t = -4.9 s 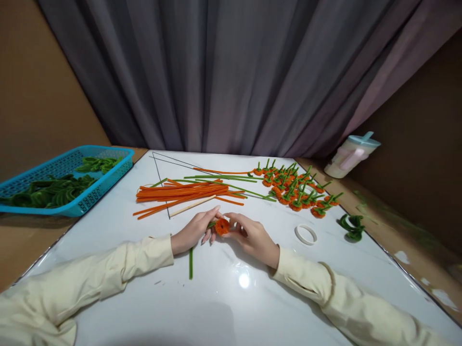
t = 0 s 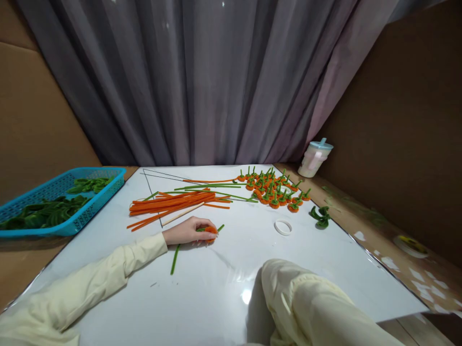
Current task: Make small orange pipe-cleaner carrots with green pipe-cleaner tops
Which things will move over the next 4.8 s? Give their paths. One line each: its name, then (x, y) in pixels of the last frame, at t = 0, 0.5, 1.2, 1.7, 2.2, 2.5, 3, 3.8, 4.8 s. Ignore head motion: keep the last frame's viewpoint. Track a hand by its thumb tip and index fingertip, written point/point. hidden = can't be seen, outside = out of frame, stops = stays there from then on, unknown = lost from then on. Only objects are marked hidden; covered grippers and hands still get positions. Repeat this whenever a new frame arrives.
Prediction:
orange pipe-cleaner carrot with long green stem: (209, 233) (208, 234) (208, 230) (211, 230) (215, 228) (218, 218) (211, 232) (213, 230) (211, 226)
left hand: (216, 236)/(215, 238) (217, 236)/(214, 238) (208, 210)/(218, 220) (207, 234)/(219, 217) (208, 216)/(213, 215) (198, 231)/(198, 242) (213, 224)/(214, 226) (213, 227)/(212, 235) (214, 219)/(213, 229)

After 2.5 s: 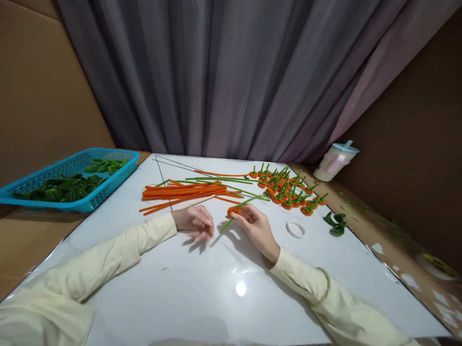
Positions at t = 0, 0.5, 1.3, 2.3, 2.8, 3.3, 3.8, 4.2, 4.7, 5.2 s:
orange pipe-cleaner carrot with long green stem: (233, 212) (224, 225) (226, 224) (224, 220) (226, 221) (226, 223) (226, 223) (227, 223) (227, 224) (228, 218)
left hand: (211, 223)/(210, 234) (227, 218)/(227, 219) (227, 221)/(225, 229) (228, 213)/(225, 222) (229, 214)/(224, 224) (229, 216)/(224, 227) (230, 215)/(223, 226) (229, 215)/(224, 226) (229, 216)/(223, 229) (228, 217)/(234, 214)
right hand: (234, 214)/(235, 211) (227, 219)/(225, 204) (229, 221)/(224, 217) (233, 226)/(227, 216) (234, 223)/(229, 221) (235, 224)/(234, 232) (236, 225)/(235, 233) (235, 225)/(232, 232) (233, 223)/(234, 230) (233, 217)/(233, 220)

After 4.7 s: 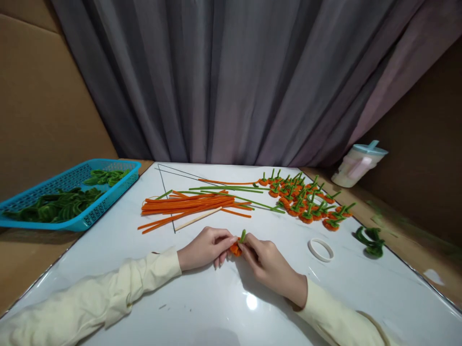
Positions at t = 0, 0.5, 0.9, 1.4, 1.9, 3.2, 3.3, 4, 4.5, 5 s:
orange pipe-cleaner carrot with long green stem: (237, 247) (238, 240) (236, 239) (238, 240) (238, 239) (232, 233) (232, 233) (233, 239) (233, 244) (230, 248)
left hand: (239, 238)/(232, 253) (238, 240)/(244, 234) (238, 239)/(238, 223) (239, 240)/(238, 227) (237, 239)/(240, 227) (230, 238)/(240, 226) (230, 238)/(240, 226) (233, 245)/(240, 241) (231, 247)/(240, 243) (230, 247)/(236, 249)
right hand: (244, 246)/(245, 255) (243, 240)/(244, 243) (247, 240)/(235, 231) (239, 247)/(230, 234) (238, 243)/(232, 231) (241, 236)/(237, 238) (240, 236)/(236, 238) (246, 228)/(229, 221) (238, 242)/(236, 239) (238, 241)/(231, 239)

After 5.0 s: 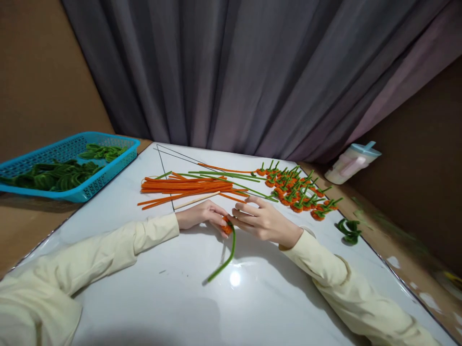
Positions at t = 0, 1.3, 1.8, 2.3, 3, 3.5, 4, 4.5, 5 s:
orange pipe-cleaner carrot with long green stem: (227, 226) (230, 223) (230, 225) (231, 227) (231, 221) (232, 215) (233, 218) (232, 212) (230, 219)
left hand: (227, 226)/(233, 227) (230, 229)/(233, 228) (227, 228)/(232, 233) (228, 229)/(234, 234) (223, 225)/(238, 220) (234, 216)/(240, 207) (230, 225)/(240, 215) (231, 218)/(238, 208) (232, 215)/(236, 219)
right hand: (236, 220)/(229, 218) (234, 225)/(242, 228) (239, 224)/(241, 233) (243, 225)/(240, 235) (236, 223)/(237, 227) (241, 217)/(235, 225) (238, 221)/(238, 227) (234, 213)/(235, 219) (246, 207)/(229, 208)

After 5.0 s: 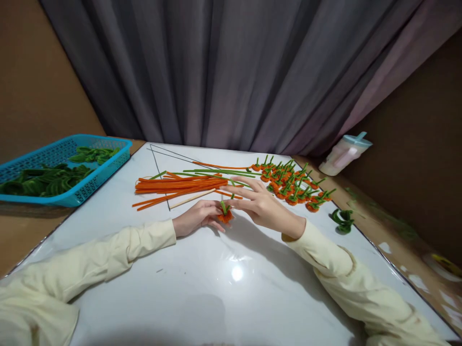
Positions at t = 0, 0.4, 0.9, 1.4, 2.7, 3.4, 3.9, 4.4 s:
left hand: (227, 211)/(231, 215) (230, 215)/(233, 219) (224, 202)/(223, 201) (226, 214)/(227, 207) (229, 205)/(227, 200) (223, 216)/(224, 207) (220, 214)/(219, 206) (219, 212)/(222, 209)
right hand: (240, 203)/(224, 205) (245, 208)/(235, 218) (228, 216)/(228, 200) (229, 215)/(228, 212) (229, 219)/(230, 205) (232, 219)/(228, 211) (227, 225)/(228, 208) (233, 217)/(226, 202)

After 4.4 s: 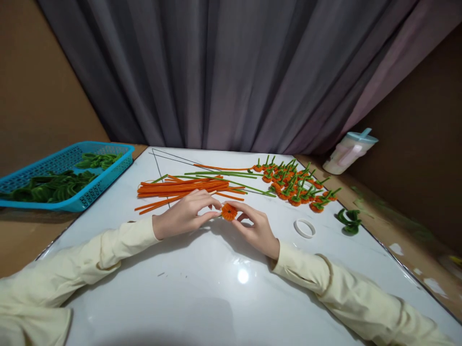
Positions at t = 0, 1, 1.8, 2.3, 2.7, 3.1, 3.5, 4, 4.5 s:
orange pipe-cleaner carrot with long green stem: (228, 211) (225, 211) (223, 215) (219, 224) (220, 224) (218, 221) (223, 225) stops
left hand: (218, 214)/(222, 211) (218, 215)/(223, 213) (215, 216)/(219, 217) (216, 222)/(217, 226) (215, 223)/(216, 229) (213, 219)/(215, 222) (214, 224)/(213, 228) (219, 230)/(206, 232) (220, 225)/(210, 227)
right hand: (233, 218)/(226, 203) (230, 221)/(224, 201) (226, 224)/(219, 208) (224, 231)/(216, 221) (223, 232)/(217, 220) (226, 222)/(226, 217) (228, 228)/(229, 217) (223, 223)/(225, 216) (222, 220)/(223, 218)

